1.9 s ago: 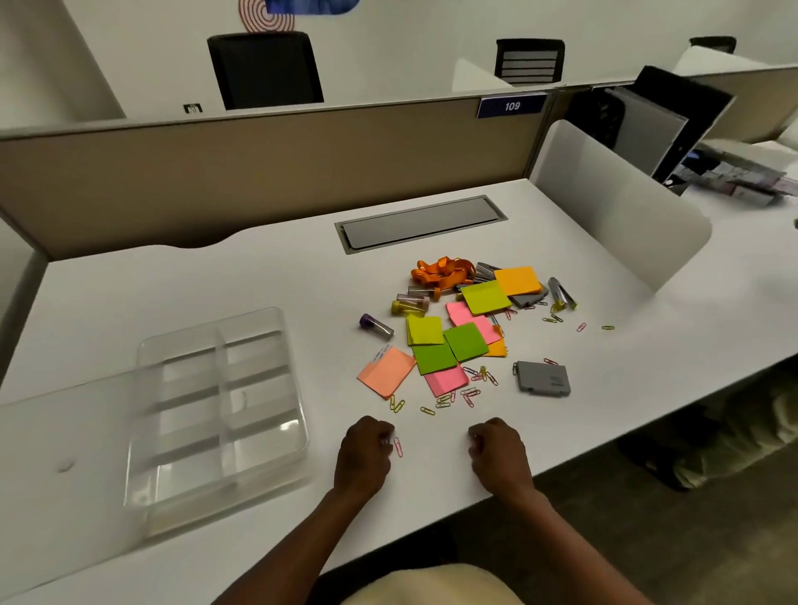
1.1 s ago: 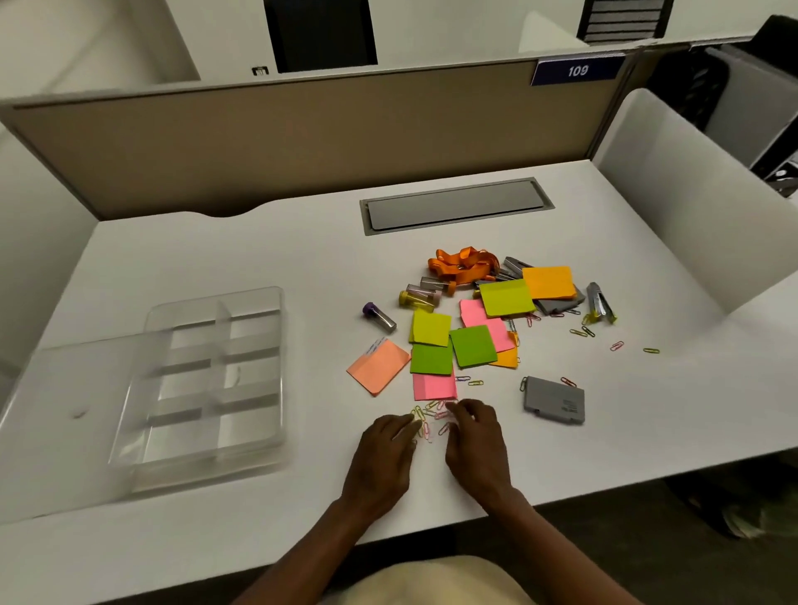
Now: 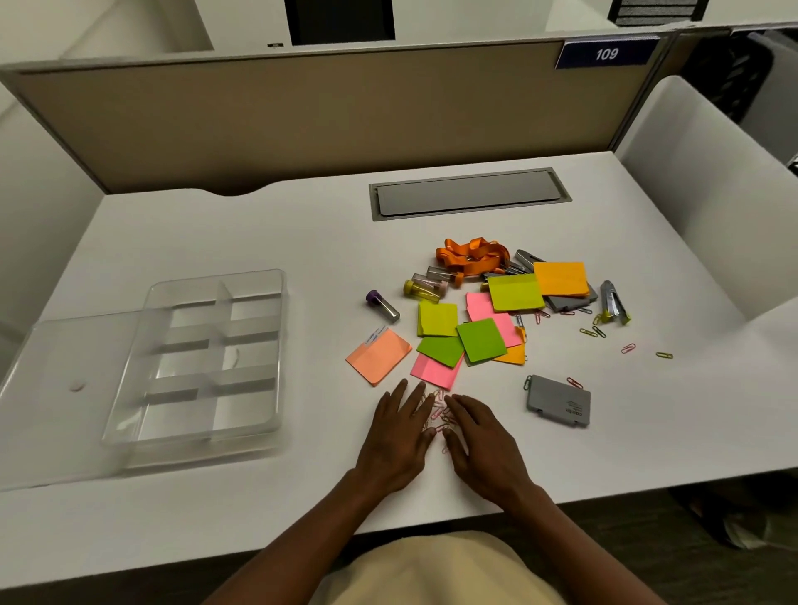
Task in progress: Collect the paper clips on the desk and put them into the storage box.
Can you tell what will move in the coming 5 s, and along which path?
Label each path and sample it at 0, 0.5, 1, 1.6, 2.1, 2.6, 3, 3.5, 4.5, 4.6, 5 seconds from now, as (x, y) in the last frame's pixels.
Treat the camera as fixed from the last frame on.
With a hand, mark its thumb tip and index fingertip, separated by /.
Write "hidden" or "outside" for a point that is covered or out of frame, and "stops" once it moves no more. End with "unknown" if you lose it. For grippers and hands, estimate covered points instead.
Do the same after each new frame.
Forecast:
bunch of colored paper clips: (439, 413) (428, 418) (421, 423) (408, 428) (410, 433) (402, 420) (398, 407) (301, 378) (241, 405) stops
few yellow paper clips: hidden hidden hidden hidden hidden hidden hidden hidden (395, 416) (395, 416) (411, 420)
left hand: (432, 426)/(429, 393) (407, 440)/(410, 400) (387, 425)/(380, 400) (398, 445)/(389, 394) (402, 439)/(404, 426) (404, 431)/(401, 430) (393, 412)/(394, 405) (288, 383)/(288, 378) (370, 437)/(366, 413) (386, 441)/(376, 407) (416, 441)/(408, 409)
right hand: (448, 431)/(451, 397) (438, 438)/(438, 393) (442, 425)/(445, 392) (409, 458)/(422, 390) (408, 449)/(409, 421) (410, 427)/(403, 426) (399, 409)/(398, 404) (293, 390)/(291, 382) (401, 415)/(397, 402) (420, 433)/(421, 410) (422, 437)/(418, 419)

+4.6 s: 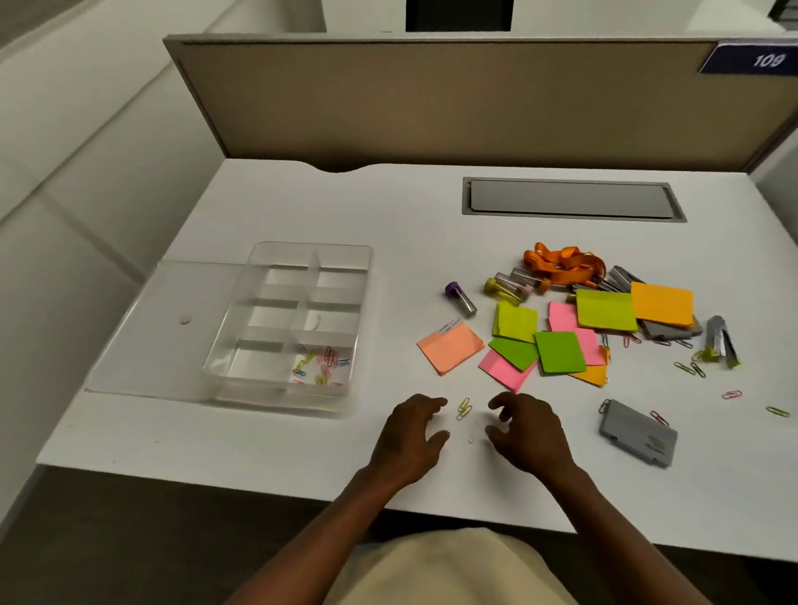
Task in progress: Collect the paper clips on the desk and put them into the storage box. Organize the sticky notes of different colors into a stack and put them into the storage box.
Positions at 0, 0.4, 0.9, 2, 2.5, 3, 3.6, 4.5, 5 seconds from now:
few yellow paper clips: (464, 408) (477, 417) (475, 429) (413, 388) (319, 355) hidden hidden hidden hidden
peach sticky note pad: (450, 346) (450, 346) (450, 346) (450, 346) (450, 346) (450, 346) (459, 367) (478, 348) (465, 365)
green sticky note: (514, 353) (514, 353) (514, 353) (514, 353) (514, 353) (514, 353) (513, 351) (475, 365) (466, 364)
left hand: (451, 431)/(445, 396) (479, 439)/(474, 406) (474, 428)/(473, 431) (409, 385)/(412, 385) (307, 357)/(311, 341) (429, 362)/(430, 352) (451, 378)/(443, 343) (462, 360)/(466, 359) (448, 354)/(460, 355)
right hand: (485, 431)/(488, 410) (485, 436)/(483, 418) (480, 429)/(478, 428) (417, 392)/(414, 390) (338, 359)/(334, 350) (442, 396)/(453, 365) (498, 385)/(516, 362) (484, 377)/(482, 371) (498, 348)/(508, 336)

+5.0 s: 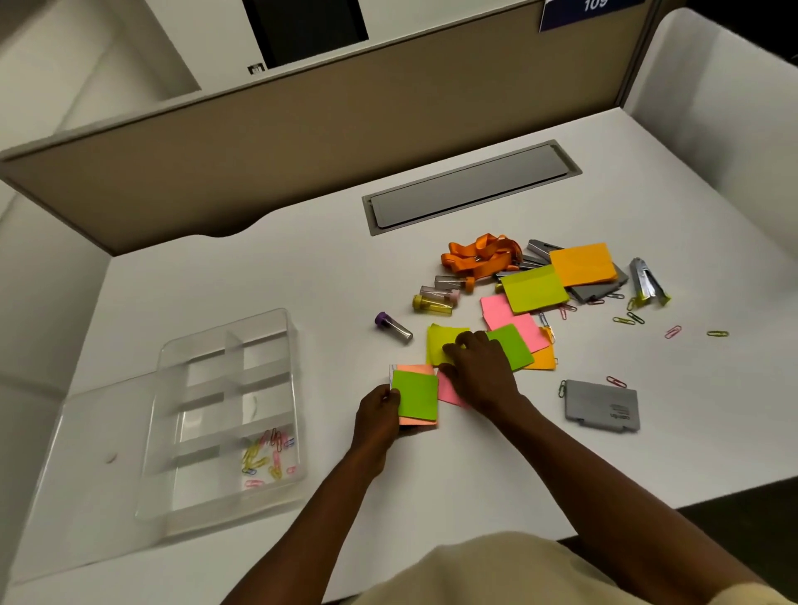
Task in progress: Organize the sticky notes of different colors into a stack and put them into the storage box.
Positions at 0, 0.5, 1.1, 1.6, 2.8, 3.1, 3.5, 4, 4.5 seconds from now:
peach sticky note pad: (415, 397) (416, 409) (407, 411) hidden hidden hidden hidden hidden hidden
small yellow-green sticky note: (445, 344) (417, 377) (403, 380) (408, 370) hidden hidden hidden hidden hidden
pink sticky note: (449, 389) (449, 389) (451, 374) (432, 373) (475, 337) (462, 337) (449, 337) (445, 335) (449, 378)
green sticky note: (511, 347) (511, 347) (511, 347) (511, 347) (486, 356) (481, 355) (464, 354) (461, 354) (447, 354)
pink and orange sticky notes: (516, 323) (516, 323) (516, 323) (516, 323) (516, 323) (516, 330) (512, 330) (519, 330) (477, 348)
left hand: (395, 392)/(407, 388) (399, 372)/(411, 377) (392, 386)/(388, 376) (422, 372)/(419, 375) (472, 357)/(471, 350) (464, 350)/(462, 342) (449, 347)/(447, 344) (444, 349)/(444, 344) (439, 340)/(451, 344)
right hand: (442, 367)/(449, 350) (430, 391)/(433, 390) (449, 403)/(455, 388) (436, 408)/(432, 398) (472, 364)/(509, 340) (513, 347)/(545, 329) (516, 347)/(549, 331) (532, 341)/(540, 317) (488, 380)/(479, 371)

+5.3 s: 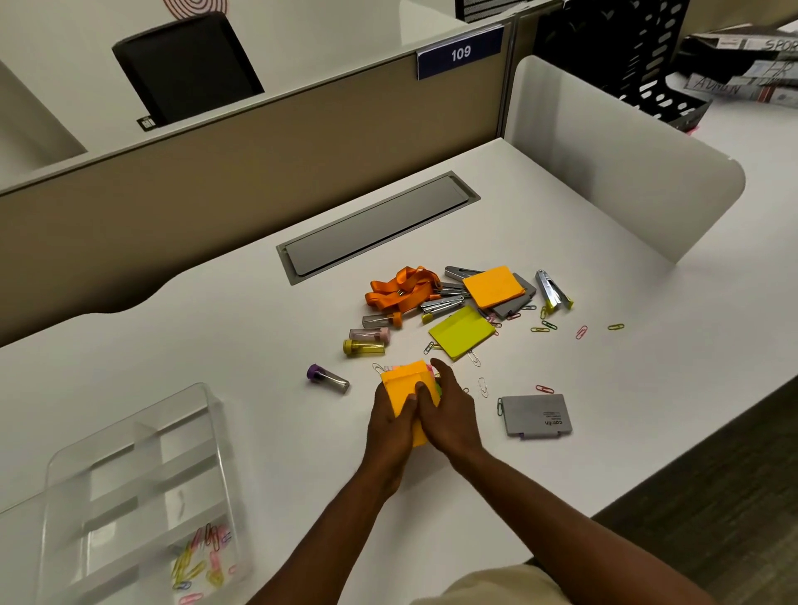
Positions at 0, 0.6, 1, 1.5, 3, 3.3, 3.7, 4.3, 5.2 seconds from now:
pink and orange sticky notes: (409, 392) (416, 389) (394, 388) (390, 386) (388, 383) (367, 373) (189, 434) hidden hidden
large yellow-green sticky note pad: (461, 332) (461, 332) (461, 332) (461, 332) (415, 392) (374, 414) (212, 475) (166, 505) (185, 498)
left hand: (412, 391)/(393, 376) (403, 379)/(388, 378) (386, 383)/(370, 376) (388, 385)/(366, 375) (402, 385)/(391, 371) (366, 400)/(343, 383) (183, 485)/(171, 469) (166, 533)/(130, 508) (196, 536)/(167, 511)
right hand: (420, 383)/(434, 361) (429, 379)/(434, 357) (425, 379)/(426, 366) (408, 387)/(416, 365) (419, 385)/(426, 363) (387, 398)/(388, 377) (234, 456)/(225, 421) (186, 488)/(166, 468) (164, 496)/(180, 483)

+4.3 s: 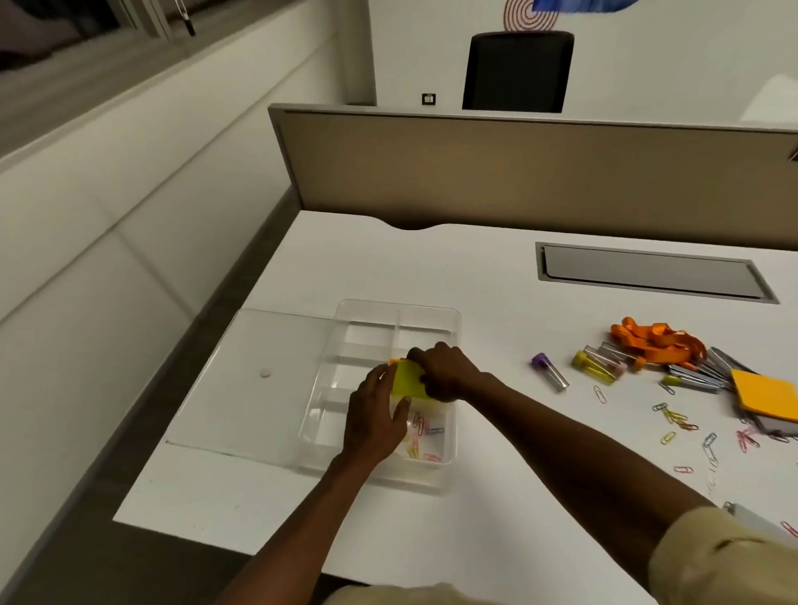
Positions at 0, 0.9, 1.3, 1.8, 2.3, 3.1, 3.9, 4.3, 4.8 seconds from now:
orange sticky note pad: (767, 395) (767, 395) (767, 395) (767, 395) (768, 394) (670, 433) (598, 456) (491, 411) (427, 373)
left hand: (408, 398)/(391, 366) (414, 416)/(402, 385) (512, 410)/(506, 381) (658, 448)/(652, 416) (668, 440)/(660, 408) (691, 428)/(672, 398) (600, 437)/(599, 430) (495, 415)/(466, 364) (425, 374)/(411, 364)
right hand: (423, 378)/(413, 355) (423, 374)/(427, 372) (578, 414)/(582, 406) (711, 442)/(729, 424) (734, 419)/(762, 390) (731, 436)/(720, 417) (645, 455)/(639, 443) (517, 379)/(515, 380) (450, 359)/(441, 345)

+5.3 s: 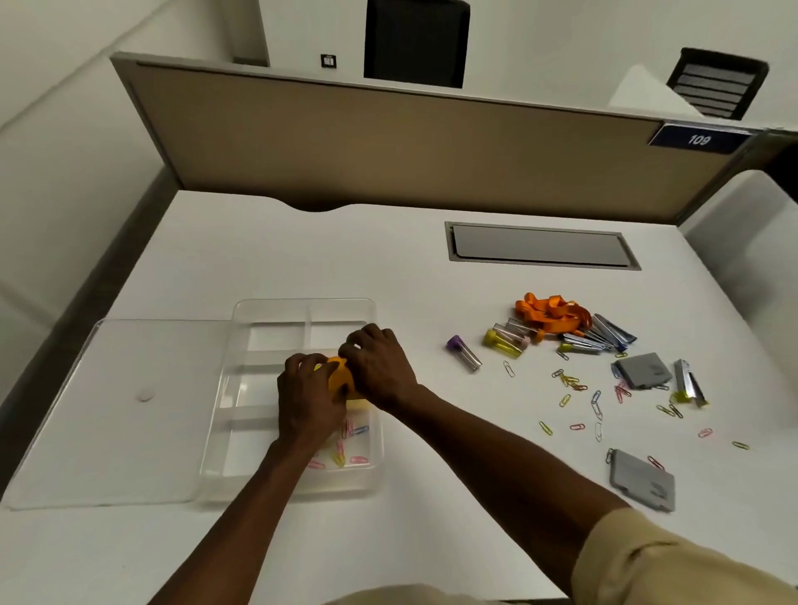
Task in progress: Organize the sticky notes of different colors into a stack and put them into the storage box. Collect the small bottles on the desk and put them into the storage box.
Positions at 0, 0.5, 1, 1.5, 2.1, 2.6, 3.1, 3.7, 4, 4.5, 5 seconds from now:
small bottle with purple cap: (464, 352) (464, 352) (464, 352) (464, 353) (447, 371) (450, 371) (443, 370) (433, 372) (440, 368) (415, 353) (360, 328)
small bottle with yellow cap: (503, 344) (503, 344) (503, 344) (503, 344) (502, 342) (480, 347) (459, 371) (448, 368) (455, 371) (424, 347) hidden
small bottle with pink cap: (511, 337) (511, 337) (511, 337) (511, 337) (511, 337) (511, 337) (511, 337) (480, 345) (485, 366) (439, 343) hidden
left hand: (342, 391)/(334, 370) (335, 386)/(334, 390) (418, 375)/(420, 370) (468, 371)/(452, 358) (460, 366)/(451, 354) (458, 369)/(452, 358) (462, 369)/(455, 355) (450, 370)/(445, 349) (461, 367)/(457, 346) (433, 351)/(422, 328) (372, 318)/(367, 315)
right hand: (355, 378)/(353, 366) (356, 394)/(354, 391) (469, 373)/(480, 354) (474, 363)/(477, 364) (512, 350)/(519, 333) (487, 362)/(490, 359) (503, 347)/(511, 336) (489, 355)/(496, 345) (484, 360)/(481, 340) (434, 354)/(435, 324) (373, 323)/(354, 334)

